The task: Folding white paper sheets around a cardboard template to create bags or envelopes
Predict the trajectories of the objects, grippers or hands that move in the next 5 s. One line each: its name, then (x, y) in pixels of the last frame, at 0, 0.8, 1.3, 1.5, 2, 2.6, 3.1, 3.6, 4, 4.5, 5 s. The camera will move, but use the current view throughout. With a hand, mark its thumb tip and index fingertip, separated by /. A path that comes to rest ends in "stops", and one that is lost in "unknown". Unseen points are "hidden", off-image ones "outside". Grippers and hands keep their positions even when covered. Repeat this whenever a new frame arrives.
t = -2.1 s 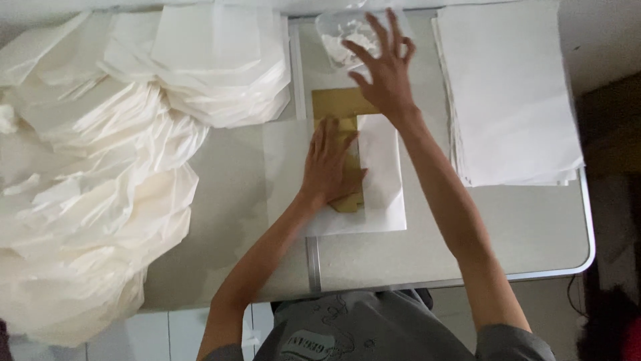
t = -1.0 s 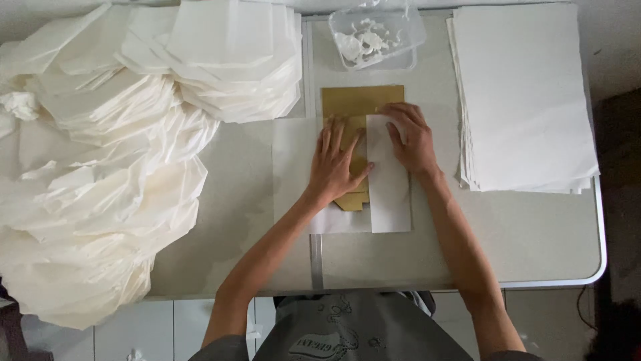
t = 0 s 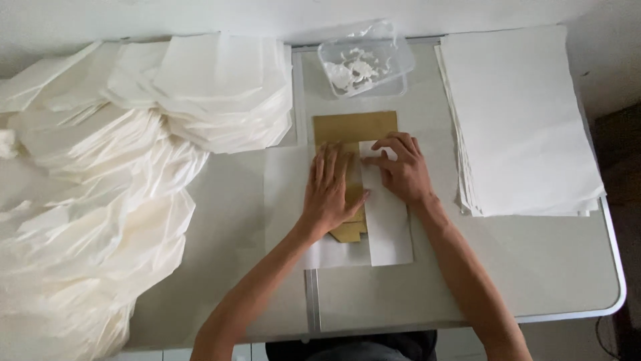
left hand: (369, 195)/(351, 155) (368, 194)/(350, 154) (373, 195)/(352, 150) (373, 199)/(352, 149) (377, 194)/(354, 146) (374, 194)/(354, 143) (366, 198)/(344, 143) (372, 191)/(340, 139) (374, 193)/(347, 143) stops
right hand: (384, 152)/(367, 163) (383, 153)/(365, 167) (378, 155)/(362, 155) (380, 156)/(362, 173) (389, 147)/(379, 162) (390, 147)/(373, 155) (377, 137)/(372, 128) (336, 99)/(342, 75) (371, 153)/(369, 139) (385, 165)/(372, 168) (388, 165)/(366, 156)

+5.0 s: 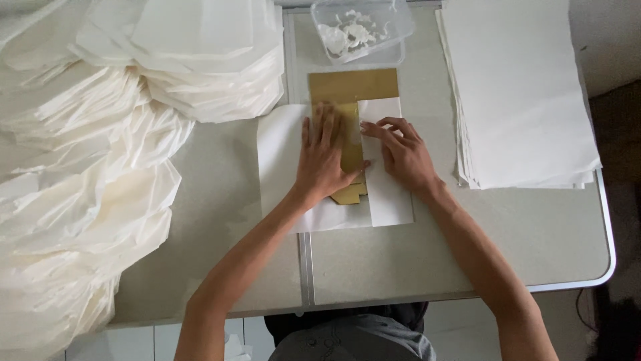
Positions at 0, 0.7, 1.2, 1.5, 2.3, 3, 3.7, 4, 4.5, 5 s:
left hand: (371, 167)/(345, 118) (374, 171)/(360, 120) (378, 179)/(370, 119) (376, 179)/(369, 123) (377, 184)/(367, 123) (377, 192)/(366, 125) (377, 193)/(366, 124) (375, 192)/(365, 125) (378, 184)/(366, 123) (364, 160)/(365, 124)
right hand: (384, 137)/(362, 127) (396, 144)/(367, 129) (404, 141)/(374, 136) (394, 140)/(370, 143) (400, 138)/(367, 146) (390, 150)/(365, 168) (387, 143)/(366, 157) (384, 147)/(367, 169) (380, 158)/(369, 173) (371, 123)/(365, 124)

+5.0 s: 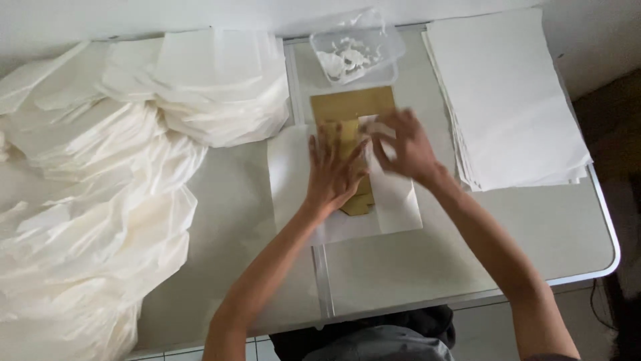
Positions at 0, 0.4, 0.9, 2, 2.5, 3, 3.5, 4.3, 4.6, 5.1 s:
left hand: (370, 171)/(368, 138) (370, 168)/(364, 138) (361, 162)/(366, 141) (367, 164)/(371, 139) stops
right hand: (374, 136)/(369, 137) (329, 91)/(330, 73) (372, 148)/(368, 141) (397, 176)/(378, 183) (388, 203)/(383, 202) (383, 223)/(382, 220) (389, 213)/(378, 201) (406, 209)/(390, 195) (385, 196)/(378, 190) (380, 210)/(377, 191)

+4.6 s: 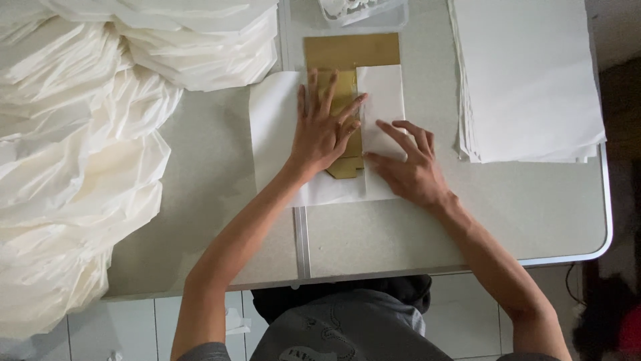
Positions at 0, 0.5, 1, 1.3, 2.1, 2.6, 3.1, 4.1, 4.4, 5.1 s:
white paper sheet: (329, 135) (329, 135) (329, 135) (329, 135) (329, 135) (329, 135) (331, 138) (359, 134) stops
left hand: (360, 122)/(366, 96) (360, 123)/(365, 96) (358, 122)/(365, 97) (358, 122)/(366, 95) (359, 122)/(366, 95) (333, 100)/(346, 87) (278, 115)/(255, 120) (361, 103)/(356, 38) (362, 101)/(356, 37) (380, 86)/(343, 61)
right hand: (374, 160)/(367, 154) (367, 175)/(366, 155) (366, 171)/(364, 151) (366, 180)/(365, 162) (381, 219)/(362, 198) (383, 117)/(385, 80) (385, 118)/(380, 81) (399, 121)/(384, 85) (398, 120)/(382, 84) (406, 118)/(394, 83)

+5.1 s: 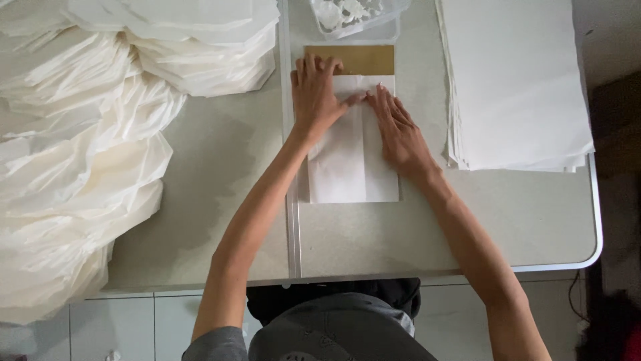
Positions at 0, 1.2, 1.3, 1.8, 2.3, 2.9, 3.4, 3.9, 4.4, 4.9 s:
white paper sheet: (353, 138) (349, 139) (349, 139) (349, 139) (349, 139) (349, 139) (349, 139) (349, 139) (317, 134) (337, 140)
brown cardboard template: (352, 110) (352, 110) (352, 110) (352, 110) (352, 110) (352, 110) (352, 110) (352, 110) (319, 100) (337, 106)
left hand: (368, 95)/(335, 70) (346, 76)/(329, 65) (344, 74)/(332, 73) (347, 74)/(331, 70) (347, 75)/(331, 71) (345, 74)/(331, 73) (321, 77)/(322, 63) (323, 133)/(305, 111) (299, 128)/(269, 94) (300, 134)/(297, 131)
right hand: (393, 125)/(380, 91) (346, 98)/(405, 29) (343, 116)/(401, 43) (346, 173)/(394, 100) (345, 174)/(390, 106) (292, 178)/(323, 102) (372, 133)/(404, 95) (391, 105)/(416, 71) (378, 127)/(398, 87) (387, 132)/(397, 97)

